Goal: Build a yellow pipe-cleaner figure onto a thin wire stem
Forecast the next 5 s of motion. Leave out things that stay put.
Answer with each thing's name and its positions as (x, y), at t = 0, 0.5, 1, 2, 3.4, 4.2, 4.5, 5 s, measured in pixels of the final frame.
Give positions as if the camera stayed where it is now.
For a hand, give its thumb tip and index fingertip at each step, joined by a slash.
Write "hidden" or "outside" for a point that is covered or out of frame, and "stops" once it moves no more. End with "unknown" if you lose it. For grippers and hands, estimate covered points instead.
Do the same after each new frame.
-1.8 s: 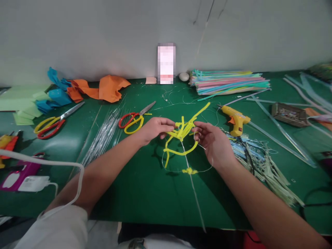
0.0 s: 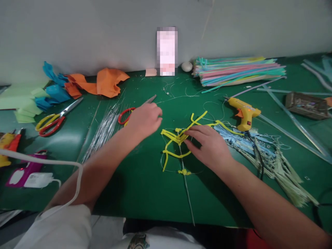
yellow pipe-cleaner figure on wire stem: (179, 144) (177, 146) (178, 144) (198, 142) (185, 136) stops
short bent yellow pipe-cleaner piece: (166, 122) (152, 113) stops
left hand: (160, 118)/(159, 117) (165, 140)/(172, 142) (164, 138)/(171, 138) (183, 148)/(192, 146) (171, 120)/(179, 114) (165, 111)/(164, 115) (177, 130)/(176, 125) (171, 120)/(172, 123)
right hand: (186, 139)/(183, 136) (178, 148)/(176, 141) (180, 143)/(178, 140) (195, 137)/(197, 137) (190, 135)/(186, 135) (186, 139)/(185, 140) (188, 139)/(186, 137) (186, 140)/(188, 142)

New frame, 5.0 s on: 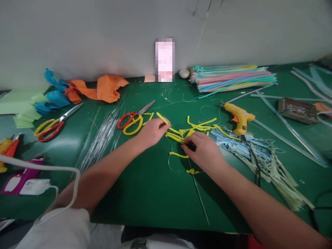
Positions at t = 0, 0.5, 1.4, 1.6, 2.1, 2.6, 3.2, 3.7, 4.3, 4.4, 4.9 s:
yellow pipe-cleaner figure on wire stem: (182, 142) (183, 141) (186, 143) (185, 146) (189, 148) (190, 147) (195, 150) (193, 151) (191, 148) stops
left hand: (170, 125)/(170, 128) (167, 120)/(169, 126) (170, 121)/(171, 117) (173, 124)/(174, 121) (173, 127)/(175, 120) (172, 135)/(181, 134) (164, 125)/(167, 117) (171, 139)/(179, 136) (173, 146)/(187, 145) (177, 139)/(188, 135) (188, 135)/(182, 133)
right hand: (184, 145)/(186, 147) (190, 137)/(192, 134) (195, 131)/(192, 137) (193, 137)/(185, 136) (190, 135)/(190, 137) (192, 133)/(192, 134) (195, 135)/(192, 138) (192, 135)/(190, 138) (193, 134)/(192, 136) (192, 134)/(192, 136) (193, 138)/(193, 137)

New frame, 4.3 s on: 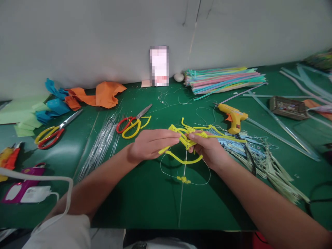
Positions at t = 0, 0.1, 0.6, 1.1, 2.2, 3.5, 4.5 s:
yellow pipe-cleaner figure on wire stem: (187, 148) (187, 147) (186, 150) (185, 151) (185, 155) (183, 153) (187, 153)
left hand: (169, 147)/(182, 145) (173, 140)/(182, 135) (182, 135)/(177, 134) (164, 118)/(170, 119) (175, 131)/(177, 126) (167, 118)/(167, 116) (175, 133)/(177, 126)
right hand: (188, 135)/(188, 136) (188, 135)/(188, 136) (188, 138)/(188, 138) (188, 139)/(188, 140) (185, 144)/(185, 144) (185, 142)/(185, 143) (188, 140)/(189, 141)

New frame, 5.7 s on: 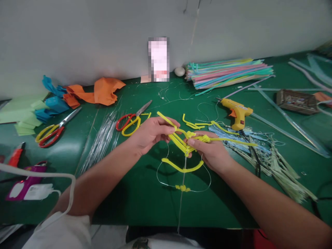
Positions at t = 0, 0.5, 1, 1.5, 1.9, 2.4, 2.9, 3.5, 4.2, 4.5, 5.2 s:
yellow pipe-cleaner figure on wire stem: (186, 154) (186, 151) (186, 152) (181, 151) (180, 148) (181, 147) (182, 147) (185, 142) (184, 141) (185, 141) (181, 142)
left hand: (177, 131)/(178, 126) (168, 114)/(170, 117) (181, 128)/(179, 130) (179, 126)/(177, 126) (182, 130)/(179, 128) (185, 135)/(179, 133) (185, 140)/(181, 136) (184, 133)/(180, 128) (184, 134)/(181, 132) (185, 137)/(183, 134) (184, 134)/(180, 136)
right hand: (187, 142)/(186, 141) (186, 139)/(186, 141) (188, 135)/(188, 140) (182, 144)/(182, 143) (180, 148)/(180, 149) (180, 147)/(180, 147) (182, 146)/(180, 145) (185, 140)/(187, 146) (181, 146)/(181, 150) (182, 144)/(183, 149) (179, 146)/(178, 149)

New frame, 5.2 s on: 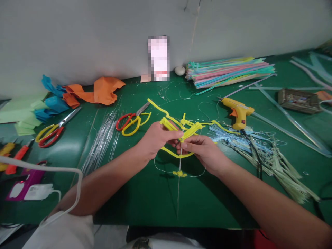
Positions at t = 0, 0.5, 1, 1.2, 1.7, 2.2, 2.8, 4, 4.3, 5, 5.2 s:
yellow pipe-cleaner figure on wire stem: (182, 142) (182, 141) (183, 140) (184, 140) (184, 139) (184, 140) (184, 141) (182, 143) (184, 143) (183, 149) (182, 150)
left hand: (185, 134)/(180, 135) (187, 137)/(182, 138) (186, 134)/(181, 134) (185, 135)/(181, 135) (185, 135)/(182, 138) (186, 132)/(183, 135) (184, 130)/(182, 131) (168, 114)/(168, 116) (175, 120)/(171, 118) (178, 130)/(176, 128) (179, 130)/(177, 128)
right hand: (179, 146)/(179, 149) (181, 143)/(179, 146) (181, 142)/(182, 147) (181, 142)/(183, 145) (182, 139)/(185, 144) (191, 132)/(190, 133) (201, 126)/(195, 132) (196, 129)/(195, 138) (197, 127)/(196, 140) (189, 127)/(189, 127) (181, 132)/(181, 134)

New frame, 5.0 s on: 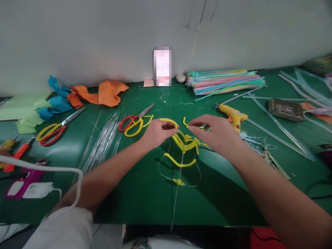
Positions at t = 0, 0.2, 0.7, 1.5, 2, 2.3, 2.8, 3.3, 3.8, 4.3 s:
yellow pipe-cleaner figure on wire stem: (184, 150) (183, 151) (183, 151) (183, 140) (182, 143) (181, 144) (183, 144) (182, 148) stops
left hand: (180, 132)/(178, 130) (181, 132)/(179, 131) (180, 130)/(179, 129) (184, 134)/(185, 129) (187, 135)/(187, 133) (187, 133)/(185, 131) (187, 135)/(184, 135) (184, 134)/(183, 135) (183, 136)/(181, 135) (182, 130)/(179, 131)
right hand: (190, 129)/(190, 130) (182, 134)/(182, 136) (184, 139)/(182, 139) (187, 127)/(185, 122) (186, 129)/(185, 124) (185, 130)/(184, 126) (185, 129)/(184, 126) (186, 136)/(179, 128) (180, 140)/(177, 130) (182, 140)/(176, 127)

